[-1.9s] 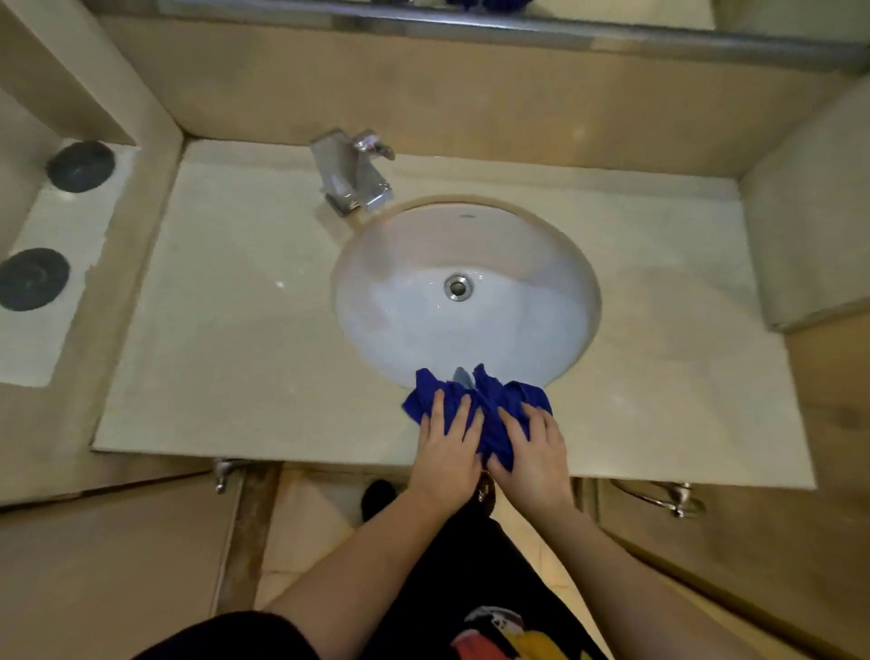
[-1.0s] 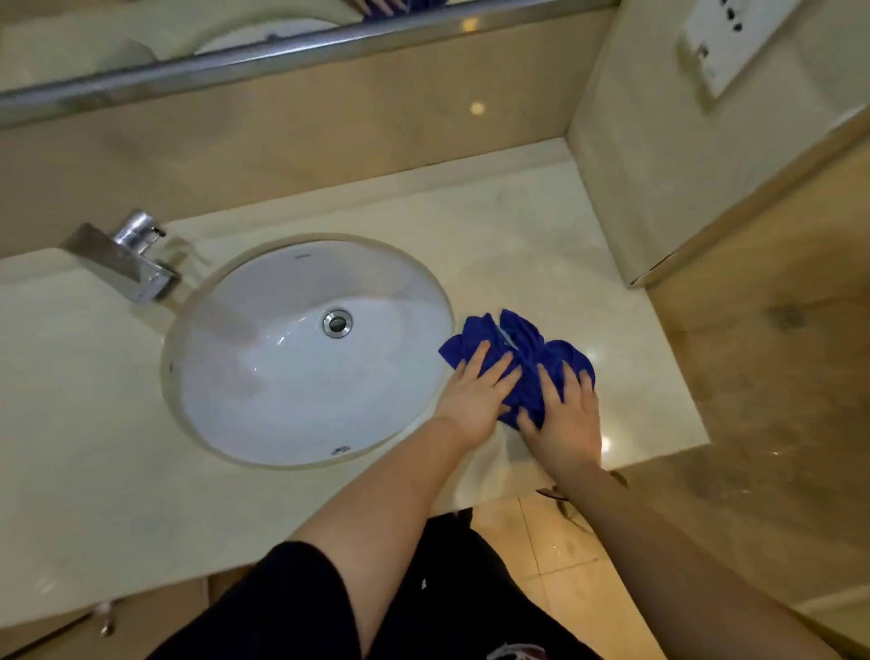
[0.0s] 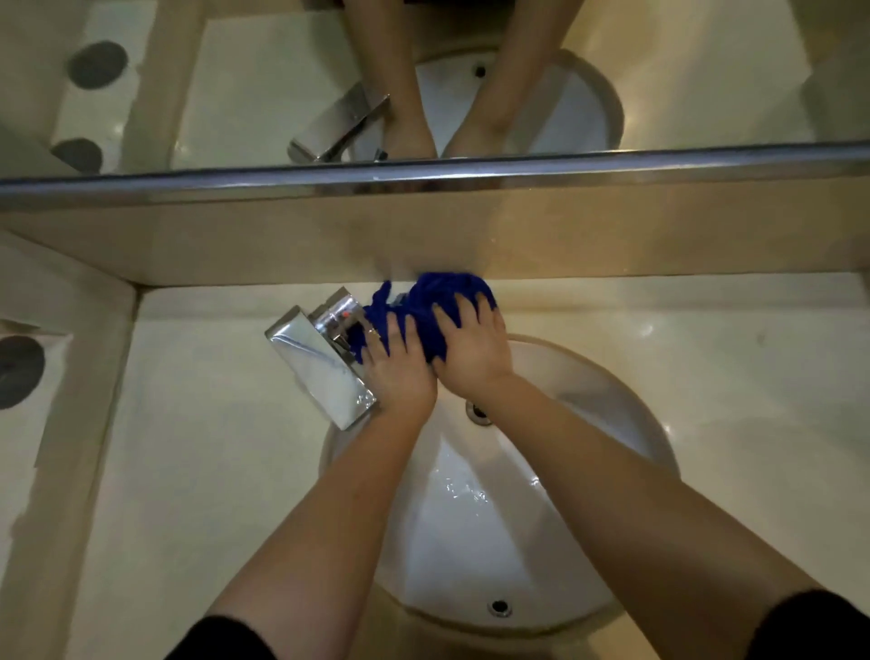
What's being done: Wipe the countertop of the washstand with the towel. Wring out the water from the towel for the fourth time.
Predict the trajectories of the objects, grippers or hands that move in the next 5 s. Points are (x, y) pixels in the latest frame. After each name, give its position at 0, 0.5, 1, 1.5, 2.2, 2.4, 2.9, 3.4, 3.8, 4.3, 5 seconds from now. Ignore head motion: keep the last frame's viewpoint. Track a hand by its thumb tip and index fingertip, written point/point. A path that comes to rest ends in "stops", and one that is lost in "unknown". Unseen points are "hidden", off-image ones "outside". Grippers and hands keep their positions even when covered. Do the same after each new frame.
dark blue towel: (426, 308) (511, 274) (530, 239) (503, 288) (446, 468) (357, 514) (229, 458) (234, 365) (246, 431) (350, 505) (530, 601)
left hand: (429, 352)/(402, 310) (493, 295)/(486, 268) (491, 259)/(491, 235) (480, 303)/(476, 287) (433, 490)/(423, 468) (334, 541)/(327, 515) (210, 503)/(215, 469) (212, 386)/(219, 354) (225, 452)/(228, 415) (324, 526)/(318, 467) (385, 500)/(336, 496)
right hand: (432, 354)/(438, 299) (523, 290)/(539, 263) (533, 268)/(558, 235) (520, 312)/(529, 278) (471, 492)/(474, 452) (382, 536)/(385, 491) (251, 500)/(258, 459) (249, 393)/(259, 354) (266, 466)/(267, 426) (380, 512)/(388, 492) (542, 532)/(584, 508)

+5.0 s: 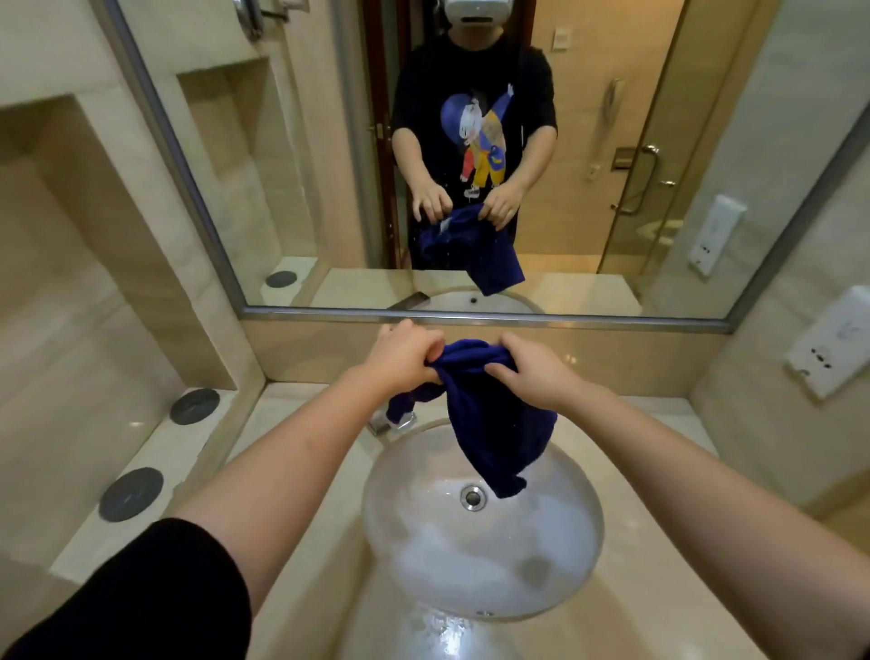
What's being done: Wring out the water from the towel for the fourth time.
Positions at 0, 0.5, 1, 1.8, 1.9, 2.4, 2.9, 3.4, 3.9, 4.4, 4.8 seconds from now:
dark blue towel: (487, 408) (455, 392) (462, 391) (486, 377) (488, 385) (476, 390) (464, 376) (483, 408) (484, 396) (495, 416) (491, 425)
left hand: (440, 374)/(430, 357) (443, 342)/(440, 341) (427, 317)/(427, 318) (494, 304)/(485, 302) (495, 303)/(486, 303) (505, 304)/(499, 304) (490, 279)/(485, 258) (464, 275)/(460, 310) (465, 302)/(451, 330) (437, 351)/(471, 291) (459, 353)/(475, 354)
right hand: (487, 364)/(499, 362) (485, 359)/(487, 346) (517, 360)/(531, 349) (495, 313)/(493, 296) (508, 324)/(494, 299) (494, 336)/(499, 302) (440, 335)/(456, 296) (473, 360)/(480, 353) (479, 388)/(487, 375) (488, 387)/(498, 380) (471, 414)/(474, 381)

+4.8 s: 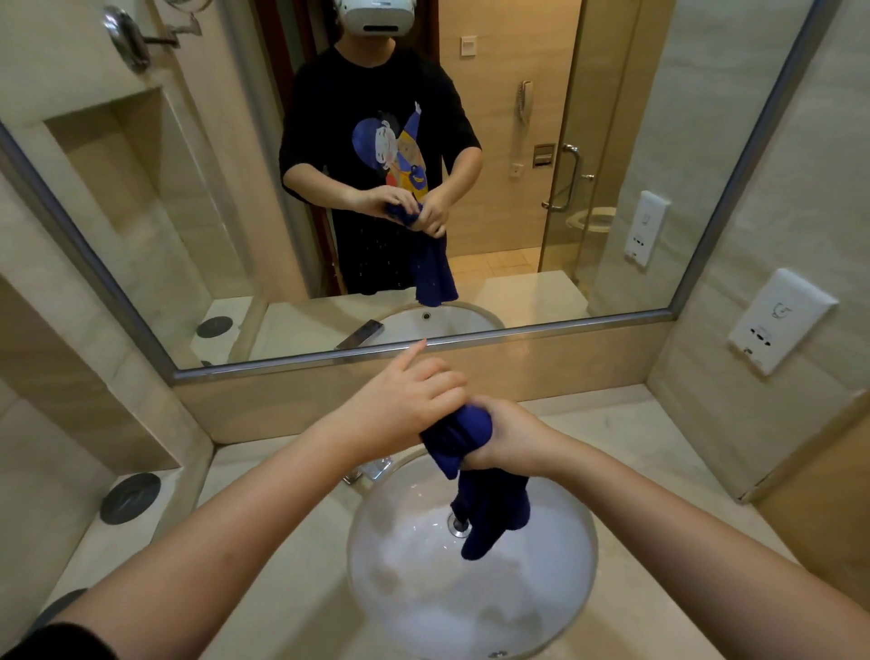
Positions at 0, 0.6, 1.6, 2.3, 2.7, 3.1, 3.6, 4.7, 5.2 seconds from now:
dark blue towel: (481, 474) (492, 468) (449, 479) (443, 496) (461, 497) (432, 526) (471, 510) (446, 466) (422, 443)
left hand: (434, 401)/(451, 398) (450, 469)/(443, 424) (425, 471)/(419, 469) (441, 526)/(432, 516) (432, 480)/(420, 473) (404, 422)/(407, 440) (399, 451)/(403, 459) (438, 464)/(425, 433) (390, 358)/(402, 337)
right hand: (457, 465)/(454, 427) (467, 460)/(462, 443) (452, 481)/(452, 467) (455, 462)/(451, 467) (458, 480)/(454, 467) (415, 504)/(427, 485) (438, 472)/(449, 470) (439, 459)/(448, 447) (409, 464)/(421, 396)

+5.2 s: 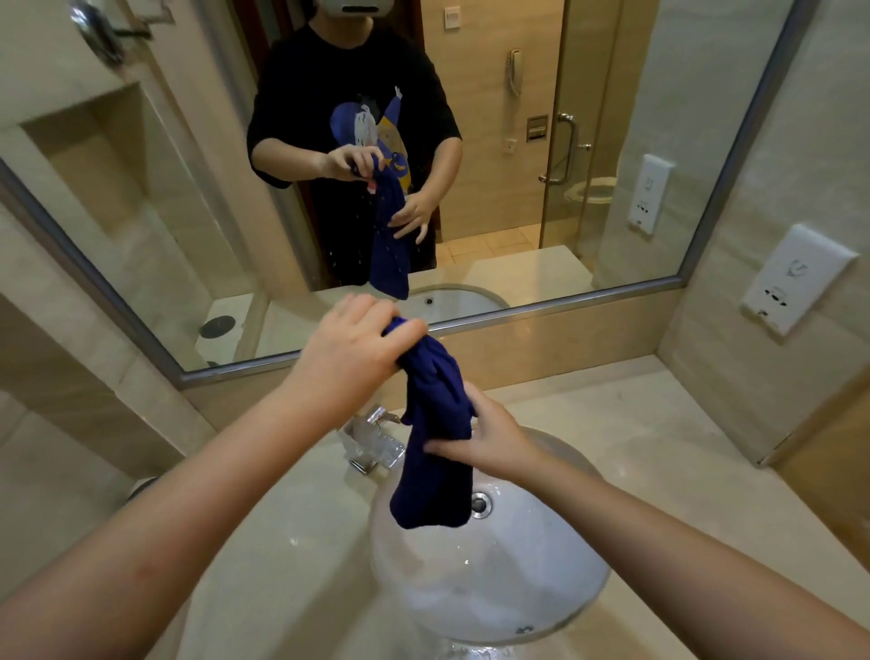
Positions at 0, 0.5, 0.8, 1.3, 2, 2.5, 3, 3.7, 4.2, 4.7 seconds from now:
dark blue towel: (435, 429) (457, 452) (466, 475) (458, 426) (462, 500) (465, 501) (458, 482) (482, 483) (467, 466) (466, 482)
left hand: (397, 345)/(407, 323) (416, 445)/(428, 389) (407, 392)/(420, 391) (420, 431)/(423, 434) (416, 462)/(424, 456) (405, 451)/(420, 460) (401, 467)/(421, 463) (471, 509)/(446, 466) (483, 433)/(456, 472) (475, 444)/(456, 489)
right hand: (423, 450)/(431, 381) (429, 445)/(426, 403) (429, 476)/(420, 435) (471, 418)/(469, 422) (456, 497)/(459, 495) (448, 518)/(457, 501) (454, 509)/(470, 484) (480, 500)/(480, 483) (495, 467)/(502, 458) (469, 490)/(480, 471)

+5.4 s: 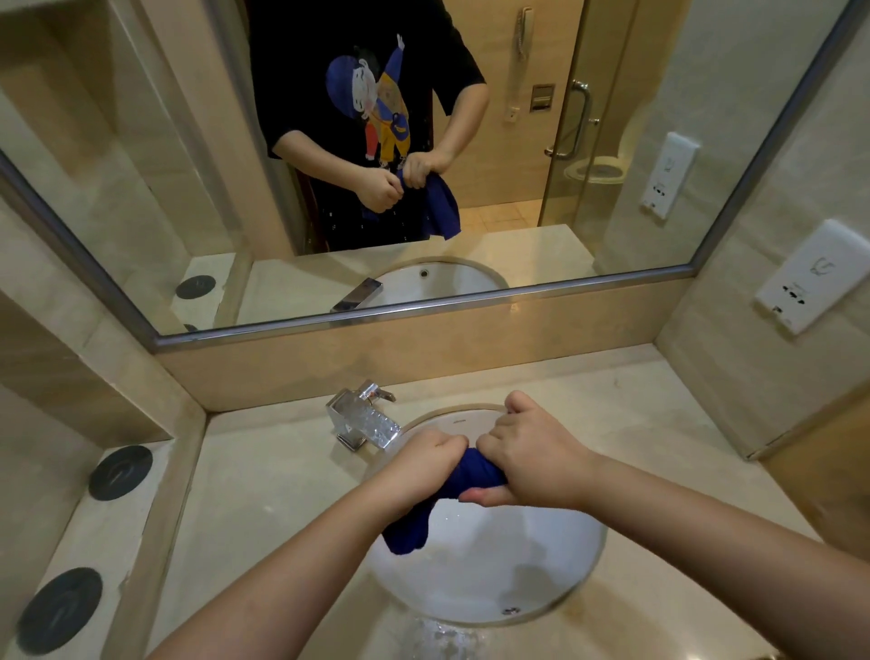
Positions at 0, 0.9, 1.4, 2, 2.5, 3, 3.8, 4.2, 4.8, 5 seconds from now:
dark blue towel: (462, 475) (461, 466) (498, 488) (488, 466) (474, 440) (459, 437) (476, 450) (470, 454) (467, 476) (466, 472)
left hand: (458, 442)/(452, 461) (472, 416)/(476, 462) (478, 462)/(476, 436) (477, 419)/(456, 439) (460, 414)/(460, 440) (452, 393)/(439, 430) (463, 381)/(450, 423) (454, 384)/(425, 435) (468, 412)/(455, 456) (459, 411)/(441, 450)
right hand: (460, 483)/(508, 460) (461, 482)/(486, 446) (463, 487)/(469, 483) (455, 491)/(469, 477) (485, 456)/(495, 442) (463, 452)/(456, 433) (461, 478)/(460, 417) (463, 489)/(455, 455) (501, 459)/(474, 447) (497, 455)/(480, 449)

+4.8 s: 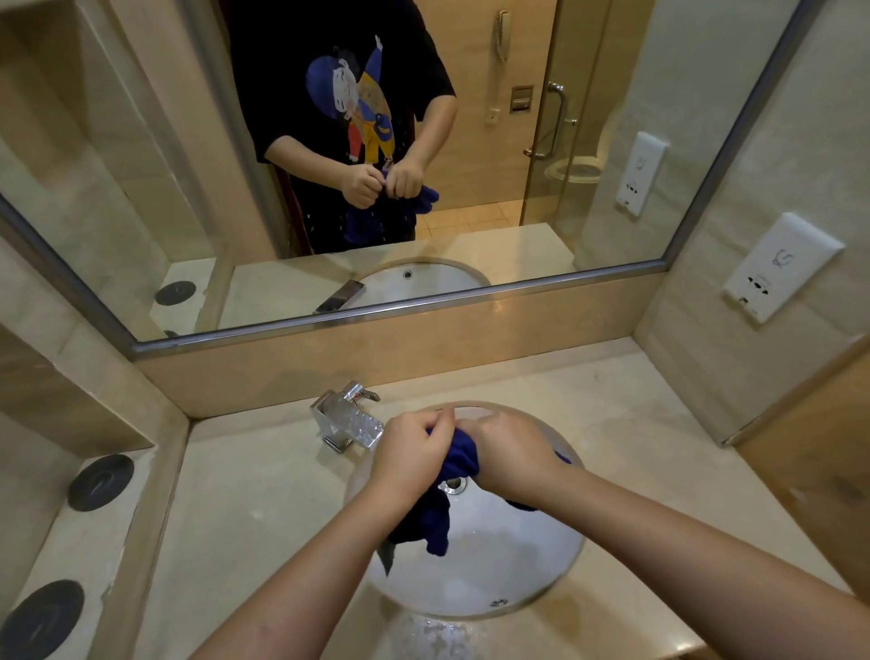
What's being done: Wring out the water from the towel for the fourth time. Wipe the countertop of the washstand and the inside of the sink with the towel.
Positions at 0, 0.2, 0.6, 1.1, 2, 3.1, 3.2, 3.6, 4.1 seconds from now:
dark blue towel: (449, 469) (448, 466) (434, 444) (427, 460) (535, 494) (656, 465) (662, 482) (635, 570) (625, 583)
left hand: (449, 407)/(436, 450) (439, 406)/(422, 445) (415, 394)/(389, 435) (393, 413)/(373, 455) (506, 505)/(507, 484) (631, 489)/(648, 456) (629, 505)/(650, 473) (612, 575)/(616, 565) (617, 626)/(631, 572)
right hand: (482, 451)/(456, 441) (477, 448)/(462, 442) (466, 456)/(453, 428) (461, 484)/(448, 447) (558, 512)/(562, 471) (735, 531)/(713, 488) (739, 556)/(718, 508) (700, 644)/(684, 592) outside/(680, 595)

